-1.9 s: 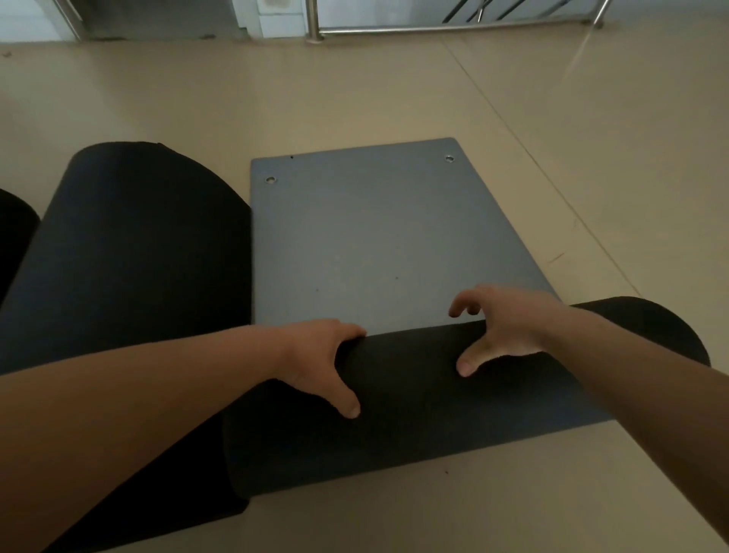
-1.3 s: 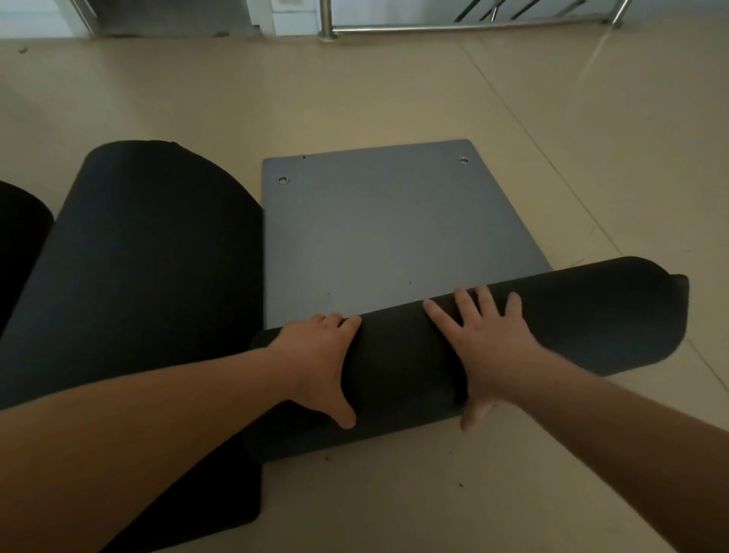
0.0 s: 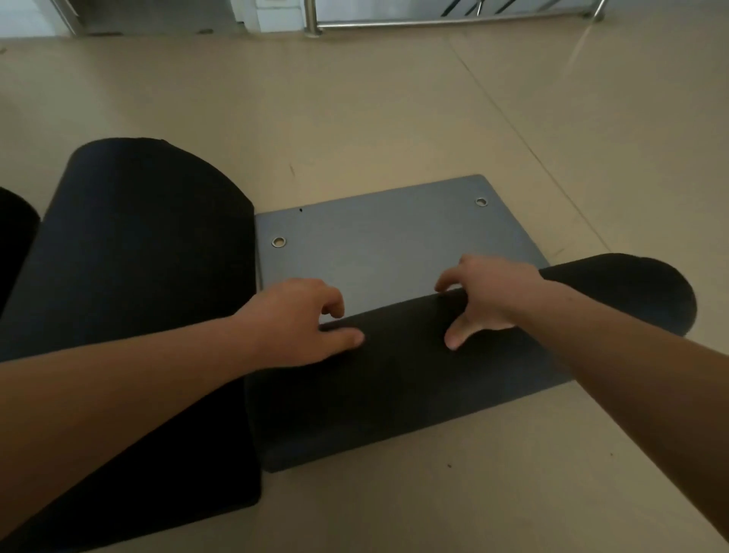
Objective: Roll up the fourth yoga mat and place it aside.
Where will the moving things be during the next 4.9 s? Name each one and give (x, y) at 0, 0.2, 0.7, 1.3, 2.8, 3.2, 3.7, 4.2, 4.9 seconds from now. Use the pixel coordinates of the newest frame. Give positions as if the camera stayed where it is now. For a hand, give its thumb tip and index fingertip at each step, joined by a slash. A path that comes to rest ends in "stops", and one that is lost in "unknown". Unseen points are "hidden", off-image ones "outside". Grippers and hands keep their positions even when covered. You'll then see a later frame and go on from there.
black yoga mat with grey inner side: (456, 353) (444, 324) (436, 297) (447, 321) (350, 292) (289, 300) (300, 298) (329, 297) (352, 295)
left hand: (364, 338)/(349, 310) (358, 404)/(362, 307) (340, 383)/(343, 280) (385, 372)/(367, 319) (331, 378)/(295, 318) (277, 303)/(247, 292) (268, 283)/(244, 271) (294, 270)/(269, 258) (305, 274)/(287, 264)
right hand: (440, 345)/(433, 287) (417, 282)/(438, 270) (416, 368)/(396, 263) (449, 309)/(463, 262) (369, 302)/(409, 280) (289, 310)/(310, 263) (326, 294)/(351, 273) (367, 285)/(399, 275) (400, 276)/(420, 278)

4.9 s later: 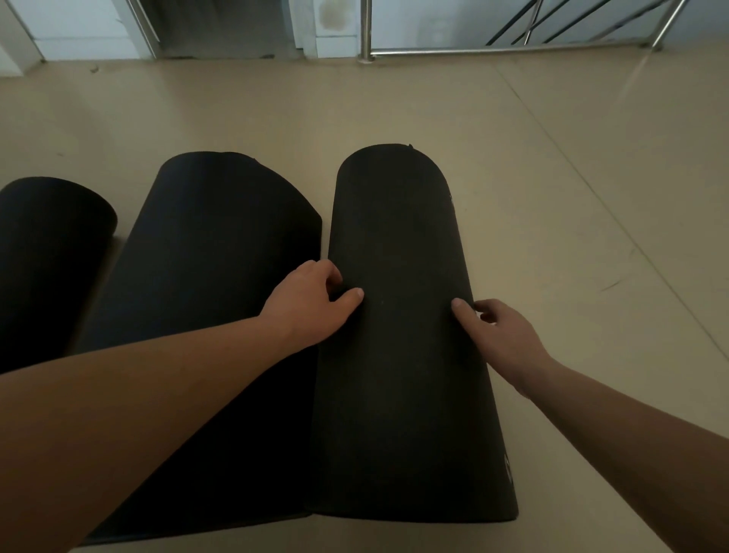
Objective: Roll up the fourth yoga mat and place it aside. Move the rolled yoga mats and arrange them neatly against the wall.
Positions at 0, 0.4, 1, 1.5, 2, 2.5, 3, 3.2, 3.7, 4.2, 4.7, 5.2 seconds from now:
black yoga mat with grey inner side: (404, 314) (415, 315) (425, 306) (383, 369) (383, 369) (383, 369) (383, 369) (383, 369) (383, 369) (383, 369) hidden hidden
left hand: (362, 289)/(344, 278) (365, 284)/(351, 285) (376, 255)/(366, 244) unknown
right hand: (454, 298)/(471, 302) (471, 296)/(482, 310) (486, 260)/(492, 274) unknown

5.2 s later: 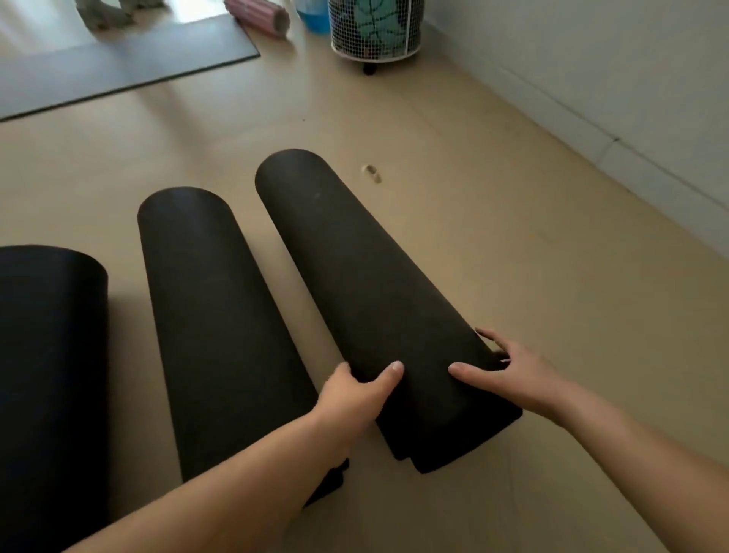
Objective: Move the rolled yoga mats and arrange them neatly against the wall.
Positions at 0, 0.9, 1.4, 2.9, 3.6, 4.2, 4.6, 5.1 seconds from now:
rolled black yoga mat: (376, 302) (689, 400) (661, 537) (664, 540) outside outside outside outside
left hand: (402, 360)/(349, 354) (525, 474)/(565, 375) (475, 425)/(449, 320) (462, 426)/(439, 356) (666, 433)/(646, 348) (702, 493)/(674, 381) (707, 473)/(684, 373) outside
right hand: (449, 368)/(467, 329) (575, 492)/(576, 472) (528, 535)/(538, 390) (557, 502)/(572, 373) outside outside outside outside

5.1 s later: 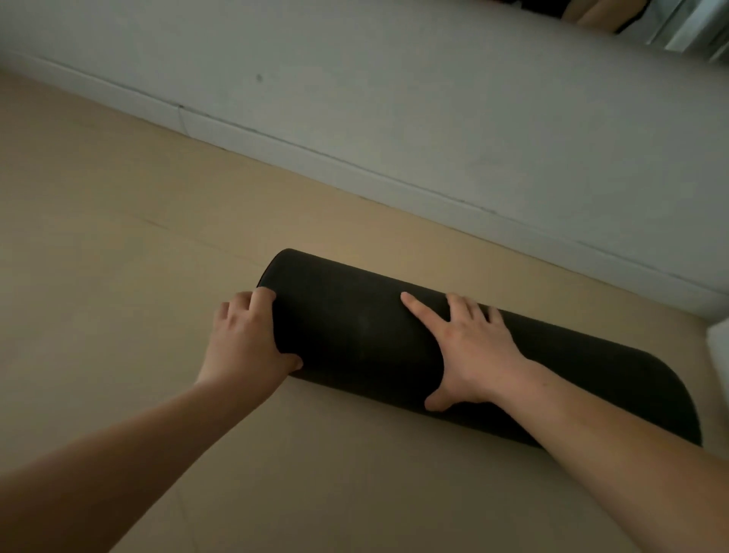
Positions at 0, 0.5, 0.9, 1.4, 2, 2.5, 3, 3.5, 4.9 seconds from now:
rolled black yoga mat: (478, 353) (589, 334) (633, 299) (632, 287) (479, 257) stops
left hand: (300, 360)/(271, 294) (401, 332)/(378, 280) (461, 299)/(443, 259) (432, 305)/(420, 242) (208, 380)/(199, 317) outside outside outside outside
right hand: (420, 399)/(405, 283) (515, 377)/(537, 290) (581, 344)/(587, 274) (535, 293)/(557, 253) (309, 320)/(324, 297) outside outside outside outside

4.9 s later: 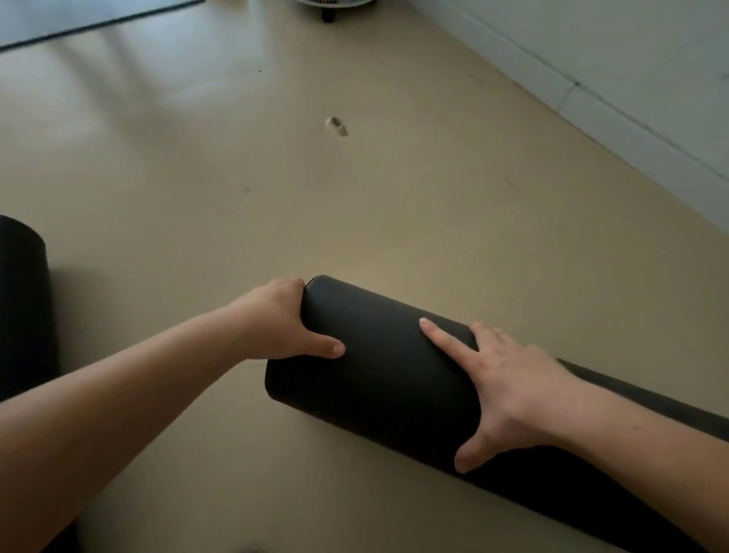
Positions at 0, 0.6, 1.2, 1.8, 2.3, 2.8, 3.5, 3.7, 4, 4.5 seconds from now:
rolled black yoga mat: (501, 410) (581, 350) (559, 371) (597, 305) (622, 255) (633, 234) (696, 224) (692, 219) (702, 220) (700, 200)
left hand: (344, 348)/(312, 305) (391, 296)/(367, 218) (434, 402)/(487, 313) (526, 281)/(559, 196) (670, 308)/(594, 270) outside/(653, 251) outside outside (696, 304)/(649, 296) (536, 265)/(506, 253)
right hand: (454, 470)/(423, 312) (474, 376)/(478, 261) (541, 429)/(551, 297) (656, 394)/(720, 285) (672, 338)/outside outside outside outside outside (583, 288)/(593, 260)

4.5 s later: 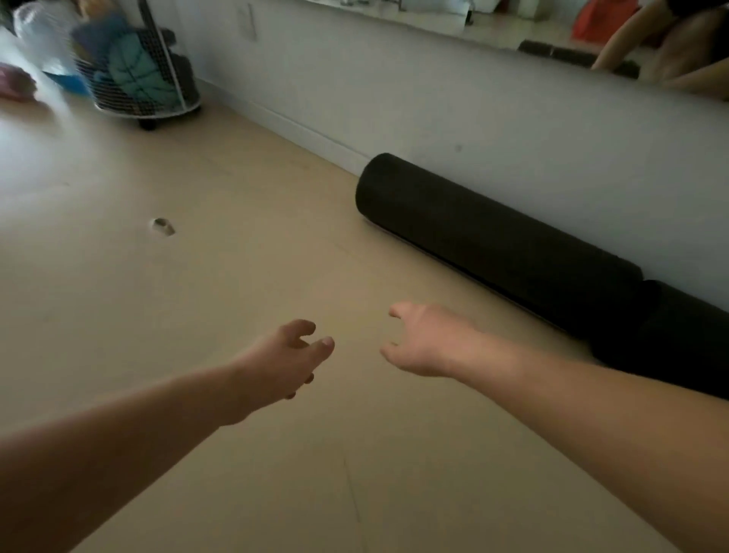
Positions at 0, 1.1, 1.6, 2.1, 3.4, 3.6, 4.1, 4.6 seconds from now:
loosely rolled black yoga mat: hidden outside outside outside (172, 390) (159, 397) (191, 396) (275, 418)
right hand: (379, 342)/(390, 311) outside outside outside (229, 519)/(252, 455) (170, 444)/(177, 389) (192, 511)/(113, 398) (226, 511)/(163, 362)

